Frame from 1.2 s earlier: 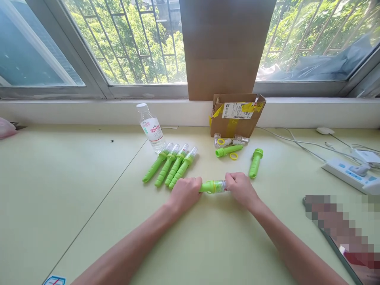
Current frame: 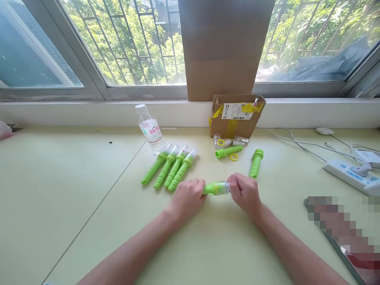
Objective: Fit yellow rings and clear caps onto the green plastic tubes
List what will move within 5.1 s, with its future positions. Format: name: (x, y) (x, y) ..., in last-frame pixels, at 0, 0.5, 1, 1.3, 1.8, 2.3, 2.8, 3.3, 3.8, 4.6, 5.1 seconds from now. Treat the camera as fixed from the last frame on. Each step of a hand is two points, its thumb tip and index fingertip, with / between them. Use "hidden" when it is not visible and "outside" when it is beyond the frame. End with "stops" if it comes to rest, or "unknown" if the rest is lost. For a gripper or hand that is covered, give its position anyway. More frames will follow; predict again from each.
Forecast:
green plastic tube: (207, 189) (206, 192) (204, 196) (207, 196) (207, 192) (203, 196) (201, 195) (207, 194) (218, 185) (203, 174) (197, 169)
clear plastic cap: (226, 188) (223, 190) (225, 195) (225, 194) (224, 189) (221, 194) (217, 193) (223, 193) (229, 181) (213, 164) (204, 158)
left hand: (199, 192)/(200, 193) (198, 194)/(199, 195) (205, 203)/(197, 205) (204, 203)/(199, 206) (198, 192)/(199, 194) (200, 202)/(193, 201) (196, 203)/(192, 207) (197, 197)/(197, 199) (205, 189)/(209, 189) (201, 182)/(198, 178) (195, 178)/(196, 169)
right hand: (232, 178)/(234, 192) (227, 176)/(236, 191) (232, 185)/(235, 198) (232, 181)/(238, 196) (227, 176)/(236, 191) (226, 186)/(231, 196) (229, 186)/(225, 192) (233, 194)/(231, 197) (236, 179)/(230, 178) (230, 177)/(227, 168) (231, 174)/(231, 168)

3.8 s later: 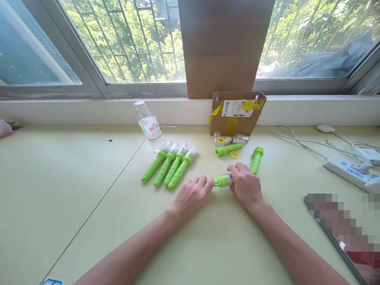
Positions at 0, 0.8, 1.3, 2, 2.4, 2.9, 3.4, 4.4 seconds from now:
green plastic tube: (217, 182) (202, 171) (196, 166) (193, 166) (193, 165) (186, 171) stops
clear plastic cap: (229, 178) (212, 161) (203, 155) stops
green plastic tube: (256, 161) (256, 161) (256, 161) (259, 160) (255, 160) (250, 150) (189, 167) (205, 171)
left hand: (204, 186)/(208, 186) (200, 178)/(197, 175) (194, 174)/(195, 166) (191, 172)/(191, 169) (192, 171)/(190, 170) (202, 174)/(200, 168) (198, 170)/(199, 169) (209, 179)/(206, 179)
right hand: (235, 176)/(229, 175) (230, 174)/(226, 165) (231, 171)/(230, 165) (239, 170)/(239, 166) (242, 171)/(239, 168) (239, 168)/(236, 157) (211, 203)/(198, 206) (227, 168)/(228, 161)

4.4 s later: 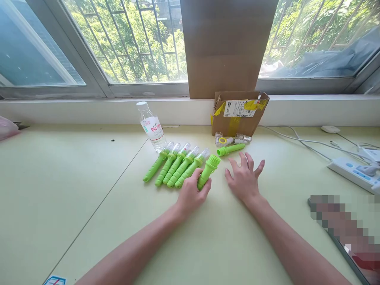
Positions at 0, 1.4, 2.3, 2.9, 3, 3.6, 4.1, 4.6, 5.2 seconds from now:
left hand: (211, 180)/(207, 180) (210, 181)/(209, 179) (211, 183)/(210, 181) (212, 183)/(211, 180) (212, 183)/(211, 180) (210, 183)/(210, 179) (204, 181)/(206, 175) (205, 185)/(210, 177) (205, 186)/(210, 178)
right hand: (229, 168)/(229, 162) (226, 173)/(222, 170) (228, 174)/(222, 168) (224, 173)/(223, 171) (224, 174)/(222, 169) (228, 172)/(224, 168) (228, 173)/(223, 168) (232, 175)/(227, 174) (232, 174)/(226, 168)

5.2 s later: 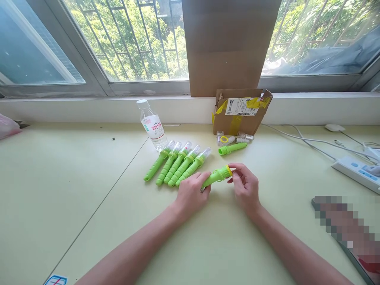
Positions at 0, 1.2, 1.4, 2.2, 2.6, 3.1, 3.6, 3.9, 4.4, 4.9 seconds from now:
left hand: (206, 185)/(212, 177) (205, 185)/(212, 176) (205, 184)/(212, 176) (215, 185)/(212, 179) (212, 181)/(210, 177) (210, 179)/(209, 175) stops
right hand: (234, 173)/(228, 168) (231, 170)/(229, 169) (229, 170)/(229, 169) (225, 177)/(230, 172) (225, 174)/(230, 170) (223, 174)/(229, 169) (224, 174)/(229, 170) (225, 178)/(227, 173) (226, 176)/(227, 169) (225, 176)/(229, 175)

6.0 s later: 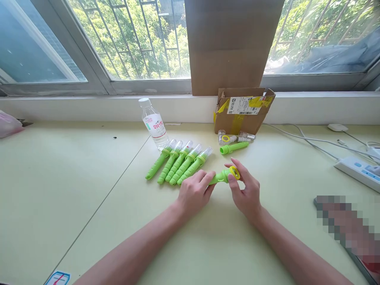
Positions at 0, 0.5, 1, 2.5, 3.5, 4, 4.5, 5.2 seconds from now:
yellow ring: (235, 173) (233, 172) (232, 169) (229, 167) (233, 166) (233, 168) stops
right hand: (231, 175)/(231, 160) (232, 175)/(227, 161) (225, 179)/(229, 165) (221, 180)/(231, 176) (234, 168)/(231, 168) (226, 173)/(232, 166) (226, 172)/(226, 164) (226, 174)/(234, 174)

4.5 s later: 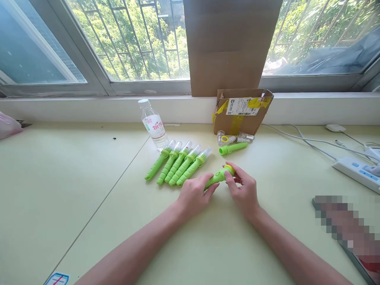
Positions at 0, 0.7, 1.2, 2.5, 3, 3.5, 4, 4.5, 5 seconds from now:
right hand: (226, 172)/(225, 164) (226, 174)/(234, 174) (226, 174)/(232, 174) (219, 177)/(232, 174) (219, 177)/(232, 173) (220, 176)/(233, 174) (222, 175)/(231, 172) (219, 178)/(229, 170) (221, 176)/(230, 173)

